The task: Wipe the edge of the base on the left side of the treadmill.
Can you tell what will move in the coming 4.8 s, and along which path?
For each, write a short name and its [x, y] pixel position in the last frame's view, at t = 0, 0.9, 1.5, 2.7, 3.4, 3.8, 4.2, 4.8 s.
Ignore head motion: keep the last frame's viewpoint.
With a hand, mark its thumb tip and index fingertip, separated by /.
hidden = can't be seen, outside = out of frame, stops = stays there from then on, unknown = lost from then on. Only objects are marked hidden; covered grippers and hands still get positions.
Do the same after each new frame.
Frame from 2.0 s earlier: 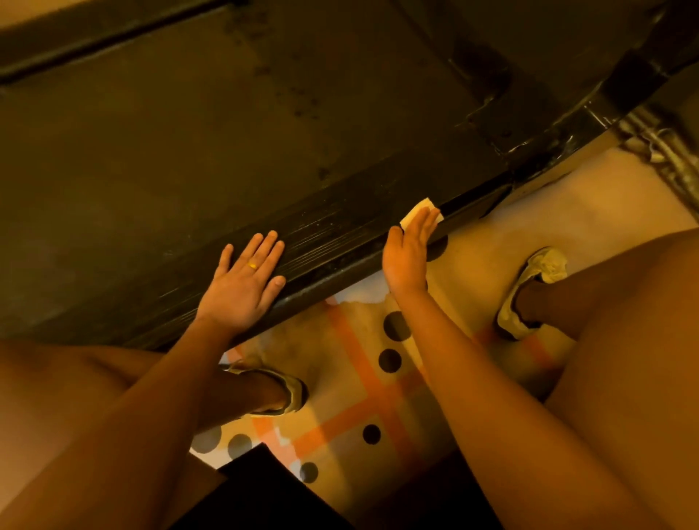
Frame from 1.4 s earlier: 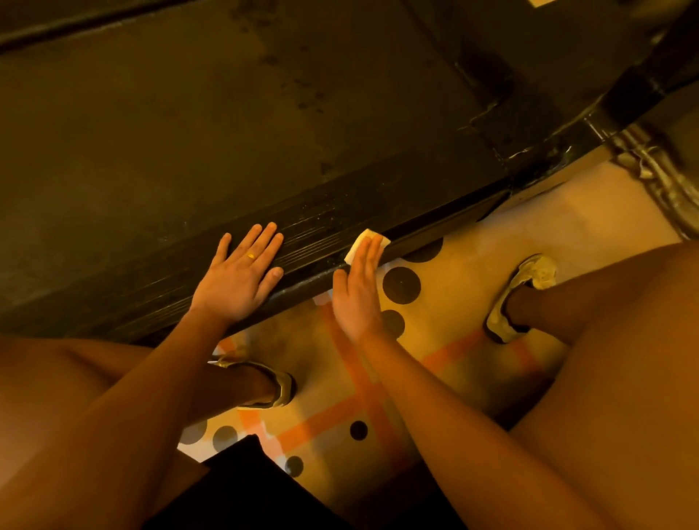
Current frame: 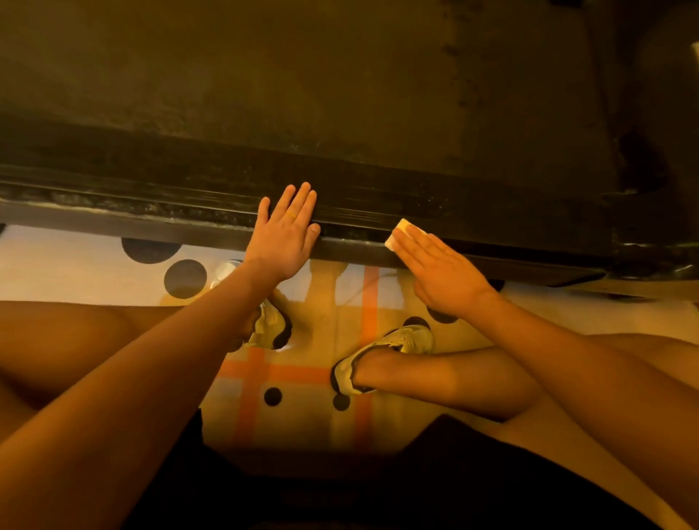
white wet wipe: [402, 234] [342, 233] [278, 222] [258, 222] [212, 216] [203, 217] [180, 213] [122, 204]
left hand: [316, 224]/[311, 193] [256, 215]/[248, 187] [243, 217]/[243, 188] [280, 236]/[255, 221] [238, 203]/[209, 217] [233, 214]/[193, 214] [202, 208]/[167, 213] [148, 190]/[111, 205]
right hand: [418, 277]/[398, 237] [364, 268]/[333, 232] [307, 255]/[267, 226] [291, 203]/[264, 176] [293, 205]/[273, 186] [249, 191]/[228, 171] [239, 200]/[226, 180] [238, 199]/[227, 180]

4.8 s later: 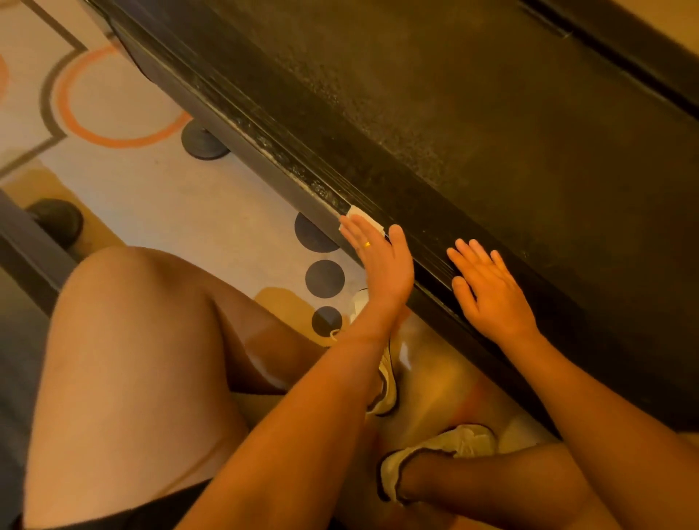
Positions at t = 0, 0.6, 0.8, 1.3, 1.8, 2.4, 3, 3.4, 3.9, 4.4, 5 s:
white wet wipe: [363, 222] [351, 214] [346, 212] [318, 189] [296, 168] [269, 146] [250, 131] [266, 146] [256, 139] [246, 128] [222, 108]
left hand: [393, 227]/[351, 216] [372, 226]/[339, 204] [379, 222]/[340, 200] [347, 201]/[308, 182] [321, 173]/[285, 162] [292, 149]/[258, 141] [277, 138]/[252, 129] [288, 155]/[258, 140] [286, 141]/[249, 129] [269, 127]/[235, 117] [246, 108]/[218, 103]
right hand: [456, 277]/[452, 250] [399, 203]/[382, 173] [356, 172]/[337, 149] [331, 162]/[317, 143] [332, 161]/[317, 142] [331, 159]/[317, 141] [330, 160]/[316, 141] [329, 161]/[316, 141] [271, 110]/[265, 87] stops

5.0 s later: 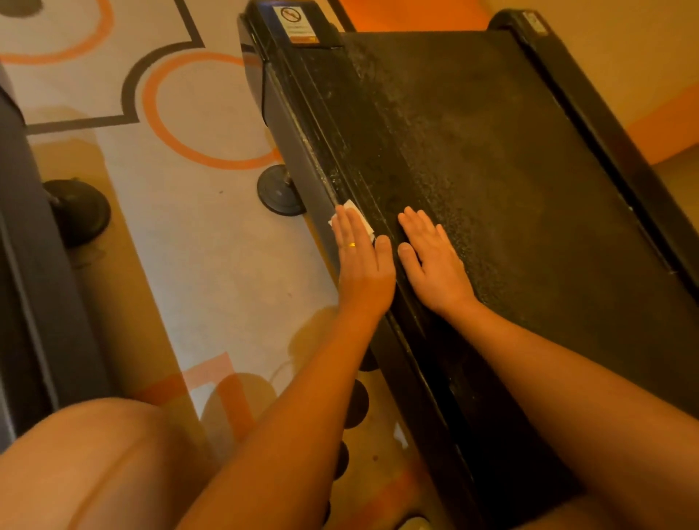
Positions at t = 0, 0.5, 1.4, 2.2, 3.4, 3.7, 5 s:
white wet wipe: [353, 220] [353, 214] [330, 164] [316, 144] [301, 104] [280, 56] [261, 41]
left hand: [382, 236]/[349, 209] [375, 225]/[344, 204] [351, 178]/[319, 152] [342, 164]/[308, 130] [319, 113]/[290, 91] [297, 69]/[269, 49] [281, 59]/[273, 24]
right hand: [405, 243]/[405, 214] [372, 198]/[368, 168] [376, 195]/[369, 167] [374, 196]/[370, 167] [332, 107]/[324, 82] stops

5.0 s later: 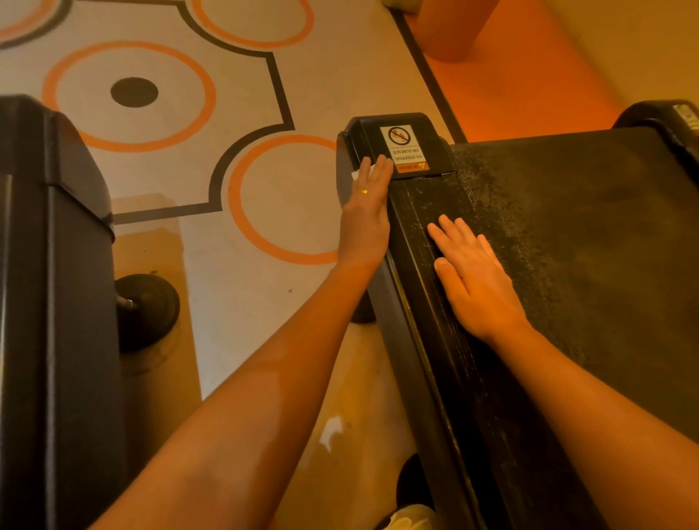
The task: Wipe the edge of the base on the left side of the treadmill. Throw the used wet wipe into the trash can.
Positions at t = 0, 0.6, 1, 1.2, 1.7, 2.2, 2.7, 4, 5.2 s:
white wet wipe: [364, 173] [375, 167] [362, 132] [361, 126] [379, 183] [309, 257] [244, 308] hidden outside
left hand: [384, 192]/[380, 155] [374, 178]/[371, 152] [359, 139]/[365, 122] [358, 131]/[367, 120] [374, 191]/[380, 171] [298, 241]/[310, 222] [223, 291]/[246, 254] unknown
right hand: [441, 255]/[432, 221] [441, 253]/[431, 221] [441, 255]/[431, 222] [442, 254]/[432, 221] [440, 255]/[430, 222] [432, 263]/[427, 236] [422, 347]/[413, 301] unknown

